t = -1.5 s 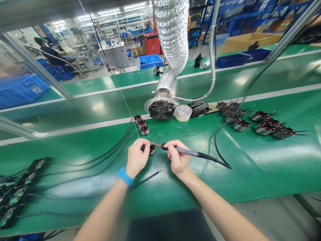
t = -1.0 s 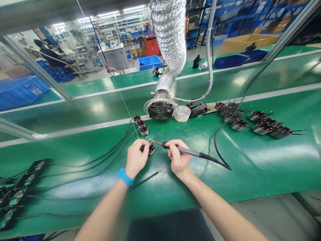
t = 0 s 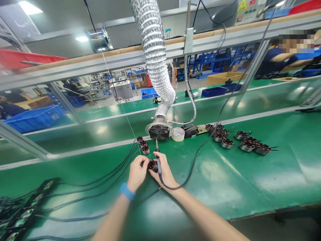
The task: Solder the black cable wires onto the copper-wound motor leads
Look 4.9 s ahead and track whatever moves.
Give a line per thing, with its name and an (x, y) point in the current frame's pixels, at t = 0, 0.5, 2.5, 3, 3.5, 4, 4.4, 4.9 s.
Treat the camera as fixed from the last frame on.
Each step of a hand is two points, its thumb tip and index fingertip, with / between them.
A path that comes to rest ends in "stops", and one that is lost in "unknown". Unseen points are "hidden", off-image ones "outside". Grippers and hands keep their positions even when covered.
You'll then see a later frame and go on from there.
gray soldering iron: (159, 161) (157, 162) (153, 165) (157, 162) (157, 162) (157, 163) stops
black cable: (85, 218) (80, 227) hidden (91, 221) (86, 217) (84, 212) (92, 202) (91, 203)
right hand: (153, 169)/(154, 153) (159, 167)/(152, 157) (153, 167)/(150, 157) (158, 167)/(151, 157) (156, 167)/(151, 157) (155, 168)/(151, 159) (154, 167)/(149, 158) (152, 167)/(148, 159)

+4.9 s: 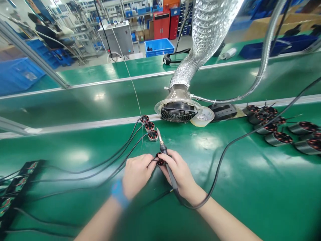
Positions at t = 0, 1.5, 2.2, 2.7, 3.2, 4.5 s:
black cable: (73, 226) (75, 232) (71, 234) (75, 233) (76, 234) (78, 231)
left hand: (155, 161)/(152, 167) (153, 164)/(151, 168) (150, 164)/(149, 161) (152, 164)/(150, 168) stops

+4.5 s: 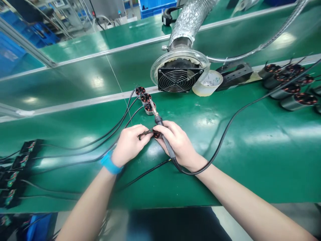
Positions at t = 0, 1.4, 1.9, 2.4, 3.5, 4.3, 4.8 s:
gray soldering iron: (164, 135) (165, 136) (166, 135) (165, 135) (178, 131) outside (317, 100)
copper-wound motor: (157, 133) (159, 133) (159, 132) (159, 134) (164, 133) (158, 112) (156, 116)
black cable: (75, 193) (75, 194) (75, 195) (73, 198) (74, 172) (115, 131) (90, 185)
left hand: (151, 133)/(149, 138) (152, 129)/(151, 132) (156, 132)/(152, 133) (155, 132)/(148, 139) (162, 123)/(157, 126) (160, 120)/(160, 113) (162, 162)/(167, 172)
right hand: (159, 136)/(153, 129) (162, 136)/(155, 129) (162, 135)/(156, 129) (161, 139)/(155, 129) (164, 137)/(169, 119) outside (319, 102)/(307, 88)

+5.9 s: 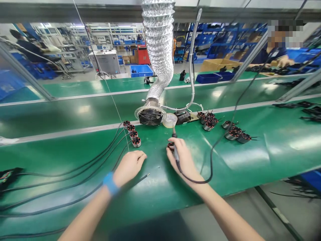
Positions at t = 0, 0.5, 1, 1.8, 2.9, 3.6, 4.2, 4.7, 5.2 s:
gray soldering iron: (176, 147) (158, 147) (157, 150) (158, 150) (154, 154) (159, 150) (159, 151) (153, 153) (151, 156)
copper-wound motor: (171, 145) (147, 150) (148, 154) (148, 154) (147, 158) (149, 156) (148, 155) (144, 157) (144, 156)
left hand: (145, 155)/(147, 163) (142, 150)/(142, 157) (146, 159)/(141, 166) (151, 142)/(149, 147) (157, 151)/(148, 157) (153, 154)/(154, 156) (146, 157)/(144, 163) unknown
right hand: (170, 148)/(168, 141) (154, 154)/(150, 143) (147, 159)/(151, 144) (148, 160)/(152, 145) (142, 166)/(152, 144) (147, 160)/(154, 144) (146, 160)/(153, 145) (138, 169)/(147, 145) (139, 165)/(144, 148)

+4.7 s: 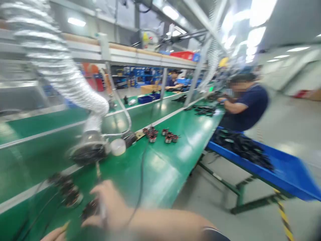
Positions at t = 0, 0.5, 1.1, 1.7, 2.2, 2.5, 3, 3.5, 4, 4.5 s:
gray soldering iron: (101, 197) (93, 207) (92, 201) (92, 212) (88, 213) (94, 210) (93, 209) (113, 208) (109, 212) (115, 205)
copper-wound motor: (90, 211) (87, 210) (82, 210) (79, 212) (79, 213) (81, 211) (81, 211) (83, 210) stops
right hand: (79, 239)/(89, 193) (74, 236)/(78, 204) (75, 217)/(80, 204) (72, 224)/(80, 214) (71, 230)/(70, 219) (80, 220)/(78, 217) (84, 213)/(79, 208) (100, 208)/(93, 216) (96, 211)/(87, 221) (103, 203)/(96, 210)

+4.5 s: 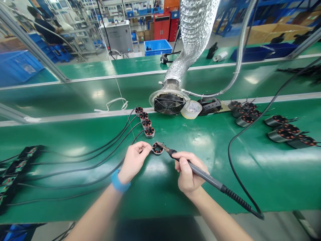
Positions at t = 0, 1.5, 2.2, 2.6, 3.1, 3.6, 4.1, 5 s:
gray soldering iron: (196, 169) (165, 150) (167, 152) (166, 154) (199, 168) (199, 169) (201, 169) (188, 163)
copper-wound motor: (157, 148) (152, 150) stops
black cable: (90, 193) (86, 199) (85, 199) (85, 200) (89, 198) stops
left hand: (153, 146)/(152, 150) (151, 149)/(152, 152) (150, 151)/(149, 158) (151, 150)/(149, 157) stops
right hand: (182, 158)/(173, 158) (158, 151)/(155, 139) (160, 152)/(157, 144) (160, 154)/(156, 146) (183, 156)/(174, 158) (183, 158)/(174, 160) (186, 157)/(176, 160) (175, 153)/(169, 150)

